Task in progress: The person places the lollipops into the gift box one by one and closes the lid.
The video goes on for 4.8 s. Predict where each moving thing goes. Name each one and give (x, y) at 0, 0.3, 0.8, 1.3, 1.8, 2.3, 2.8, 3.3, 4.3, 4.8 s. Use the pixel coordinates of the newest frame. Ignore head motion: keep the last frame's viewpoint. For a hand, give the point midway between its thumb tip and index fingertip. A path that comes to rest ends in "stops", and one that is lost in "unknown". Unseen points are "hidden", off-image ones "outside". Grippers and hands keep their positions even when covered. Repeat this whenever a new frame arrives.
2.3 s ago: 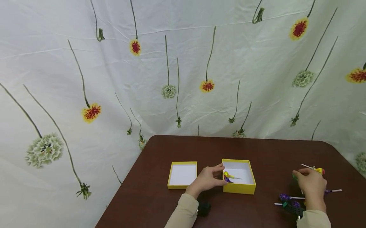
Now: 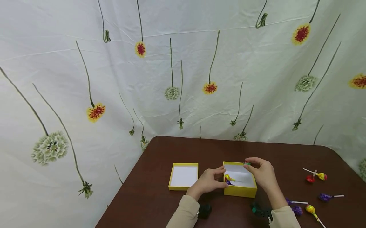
green lollipop: (248, 164) (240, 164) (233, 166) (229, 169) (228, 171) stops
right hand: (237, 162) (230, 162) (225, 166) (221, 167) (218, 168) (219, 168) (220, 167) (241, 163) (272, 194) (273, 195)

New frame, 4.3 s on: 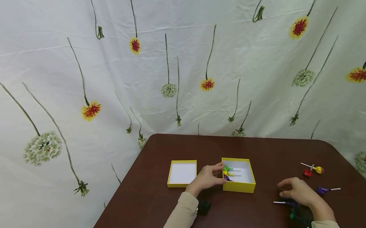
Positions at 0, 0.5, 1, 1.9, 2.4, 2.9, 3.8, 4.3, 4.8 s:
purple lollipop: hidden (283, 194) (280, 186) (278, 180) (272, 174) (264, 168) (250, 165) (238, 164) (232, 165)
right hand: (270, 190) (271, 191) (269, 184) (266, 178) (261, 173) (253, 168) (240, 165) (229, 164) (223, 165)

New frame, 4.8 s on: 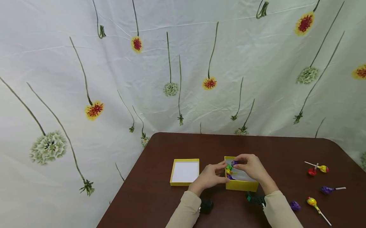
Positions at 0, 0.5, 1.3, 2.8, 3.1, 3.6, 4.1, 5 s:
right hand: (226, 164) (221, 165) (222, 166) (260, 171) (273, 184) (281, 194) (286, 200) (286, 202)

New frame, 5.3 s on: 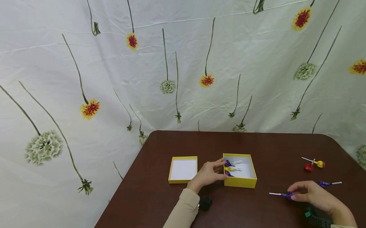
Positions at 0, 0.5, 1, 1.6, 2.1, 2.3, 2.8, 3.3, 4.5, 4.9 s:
purple lollipop: (289, 196) (290, 185) (289, 177) (282, 166) (270, 158) (264, 158) (252, 157) (242, 155) (228, 164) (228, 165)
right hand: (282, 194) (282, 183) (277, 173) (272, 163) (259, 154) (252, 154) (241, 155) (232, 154) (220, 164) (219, 166)

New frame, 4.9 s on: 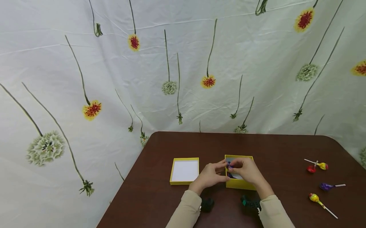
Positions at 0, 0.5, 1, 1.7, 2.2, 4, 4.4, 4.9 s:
yellow lollipop: (315, 198) (315, 198) (315, 198) (315, 198) (315, 198) (313, 196) (309, 181) (295, 164)
right hand: (221, 168) (221, 169) (222, 170) (226, 164) (263, 157) (299, 194) (297, 175) (283, 161)

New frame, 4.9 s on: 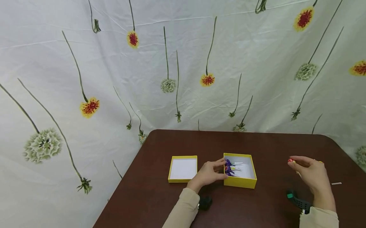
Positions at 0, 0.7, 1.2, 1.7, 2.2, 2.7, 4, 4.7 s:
yellow lollipop: (293, 163) (263, 157) (249, 158) (240, 163) (232, 171) (230, 171) stops
right hand: (281, 159) (250, 155) (240, 156) (230, 162) (222, 170) (221, 170) (231, 163) (290, 162)

